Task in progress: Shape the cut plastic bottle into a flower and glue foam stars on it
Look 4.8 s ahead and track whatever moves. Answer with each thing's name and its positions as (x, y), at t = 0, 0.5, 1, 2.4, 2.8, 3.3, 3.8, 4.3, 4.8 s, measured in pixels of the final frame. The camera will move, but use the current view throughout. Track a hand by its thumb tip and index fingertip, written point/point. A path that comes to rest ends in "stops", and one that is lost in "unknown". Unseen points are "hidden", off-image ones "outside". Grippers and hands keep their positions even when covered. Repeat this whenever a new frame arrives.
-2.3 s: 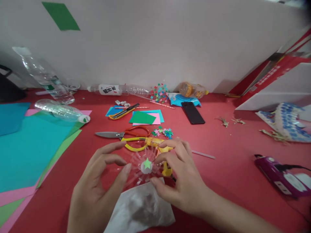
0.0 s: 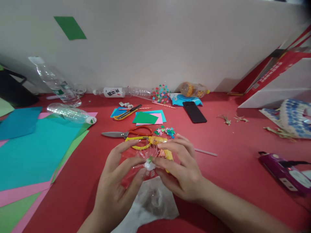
clear plastic bottle flower: (150, 165) (150, 164) (151, 163) (145, 158) (146, 156) (147, 157) (147, 158) (149, 161) (145, 158)
light green foam star: (150, 159) (151, 160) (153, 159) (162, 160) (156, 163) (161, 171) (160, 168) (160, 163) (160, 159)
left hand: (140, 166)/(146, 162) (139, 165)/(146, 166) (130, 162)/(133, 157) (149, 163)/(145, 152) (148, 164)/(144, 151) (148, 165)/(146, 152) (149, 163)/(146, 152) (152, 166)/(151, 154) (149, 162)/(146, 153)
right hand: (161, 168)/(156, 164) (161, 167)/(159, 166) (159, 165)/(161, 168) (160, 165)/(161, 169) (160, 169)/(160, 166) (163, 171)/(162, 170) (162, 168)/(162, 172) (162, 169)/(163, 175) (161, 164)/(163, 170)

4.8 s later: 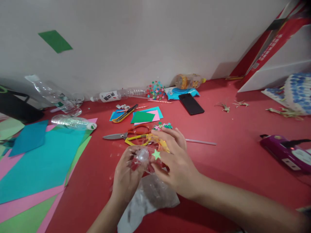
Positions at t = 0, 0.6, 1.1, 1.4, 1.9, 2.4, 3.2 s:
clear plastic bottle flower: (142, 155) (147, 160) (142, 155) (142, 155) (141, 154) (139, 157) (139, 159)
light green foam star: (156, 155) (158, 156) (150, 156) (146, 156) (147, 156) (141, 151) (134, 149)
left hand: (147, 159)/(143, 151) (150, 162)/(147, 153) (146, 161)/(140, 148) (146, 160)/(141, 150) (146, 158)/(141, 148) (148, 157)/(138, 151) (110, 146)/(114, 146)
right hand: (156, 160)/(158, 165) (156, 158)/(159, 166) (155, 165)/(155, 163) (156, 166)/(155, 165) (159, 163)/(154, 160) (157, 150)/(154, 130) (145, 143)/(137, 134)

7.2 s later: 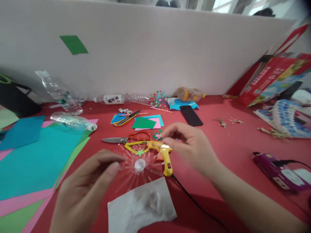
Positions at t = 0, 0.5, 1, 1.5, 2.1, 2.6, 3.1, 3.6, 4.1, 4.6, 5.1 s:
dark green foam star: hidden (166, 183) (154, 166) (146, 155) (119, 141) (134, 150) (141, 155) (140, 156) (141, 155) (129, 148) (122, 148)
yellow hot glue gun: (162, 148) (162, 148) (162, 148) (162, 148) (170, 137) (188, 144) (190, 165) (188, 164) (189, 163) (201, 136) (181, 146)
right hand: (165, 139)/(163, 143) (182, 197)/(173, 205) (178, 171)/(176, 179) (175, 147)/(177, 151) (173, 143)/(175, 144) (179, 166)/(174, 168) (179, 179)/(177, 181) (176, 179)/(179, 188) (175, 180)/(185, 190) (187, 150)/(184, 149) (179, 156)/(189, 162)

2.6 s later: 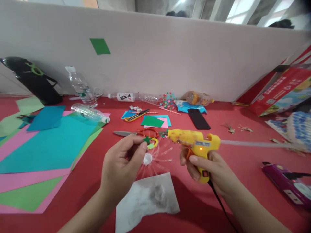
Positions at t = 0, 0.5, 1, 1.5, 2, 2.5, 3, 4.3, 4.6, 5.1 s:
clear plastic bottle flower: (148, 159) (148, 159) (148, 159) (148, 159) (148, 159) (148, 159) (148, 159) (144, 154) (144, 152) (145, 150)
dark green foam star: (147, 140) (153, 145) (152, 146) (153, 145) (144, 136) (138, 136) (152, 148) (149, 148) (147, 151) (145, 152)
yellow hot glue gun: (197, 141) (198, 161) (195, 161) (195, 160) (210, 138) (189, 149) (182, 141) stops
left hand: (143, 144)/(146, 149) (149, 148)/(151, 155) (148, 148)/(150, 156) (148, 147)/(150, 156) (140, 140)/(143, 148) (136, 141)/(138, 145) (150, 149)/(148, 158) (139, 150)/(144, 147) (140, 150)/(144, 151) (139, 149)/(145, 149)
right hand: (188, 159)/(182, 162) (188, 170)/(184, 173) (185, 169)/(186, 179) (184, 170)/(193, 181) (195, 147)/(192, 147) (185, 155)/(194, 163) (169, 152)/(169, 155) (156, 146)/(153, 150) (153, 149)/(151, 153) (151, 152)/(147, 155)

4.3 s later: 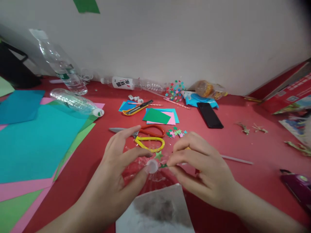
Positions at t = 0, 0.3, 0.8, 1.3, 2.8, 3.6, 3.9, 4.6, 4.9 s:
clear plastic bottle flower: (153, 166) (152, 164) (153, 162) (155, 161) (154, 160) (155, 161) stops
dark green foam star: (164, 166) (159, 169) (155, 169) hidden (153, 161) (150, 163) (152, 162) (157, 162) (158, 163)
left hand: (146, 164)/(152, 158) (147, 162)/(152, 163) (145, 161)/(155, 162) (144, 160)/(155, 163) (147, 155)/(154, 161) (149, 161)/(151, 167) (151, 161)/(153, 169) (150, 159)/(157, 161) (149, 161)/(158, 162)
right hand: (173, 164)/(170, 170) (168, 168)/(166, 172) (165, 170)/(160, 174) (164, 166)/(161, 170) (165, 161)/(160, 161) (164, 164)/(161, 162) (163, 163)/(159, 161) (165, 164)/(163, 164) (162, 165)/(161, 164)

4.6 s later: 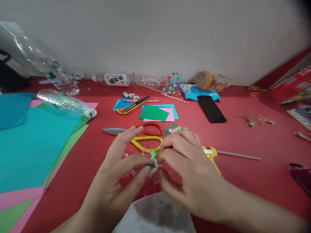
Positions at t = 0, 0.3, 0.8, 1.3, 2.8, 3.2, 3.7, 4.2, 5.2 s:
light green foam star: (154, 154) (152, 155) (150, 157) (152, 155) (158, 155) (155, 157) (159, 158) (160, 159) (158, 154)
dark green foam star: (153, 166) (153, 168) (150, 168) (152, 168) (152, 165) (155, 168) (150, 174) (148, 175) (153, 160)
left hand: (144, 164)/(153, 166) (143, 166)/(154, 167) (143, 168)/(149, 167) (140, 167)/(153, 166) (142, 171)/(144, 168) (140, 173)/(151, 168) (141, 173)/(150, 177) (139, 172)/(148, 178) (138, 170)/(146, 158)
right hand: (161, 169)/(160, 168) (157, 170)/(157, 169) (156, 173)/(158, 174) (158, 170)/(159, 170) (162, 171)/(165, 175) (161, 170)/(157, 168) (154, 176)/(151, 174) (158, 177)/(150, 175) (173, 166)/(171, 171)

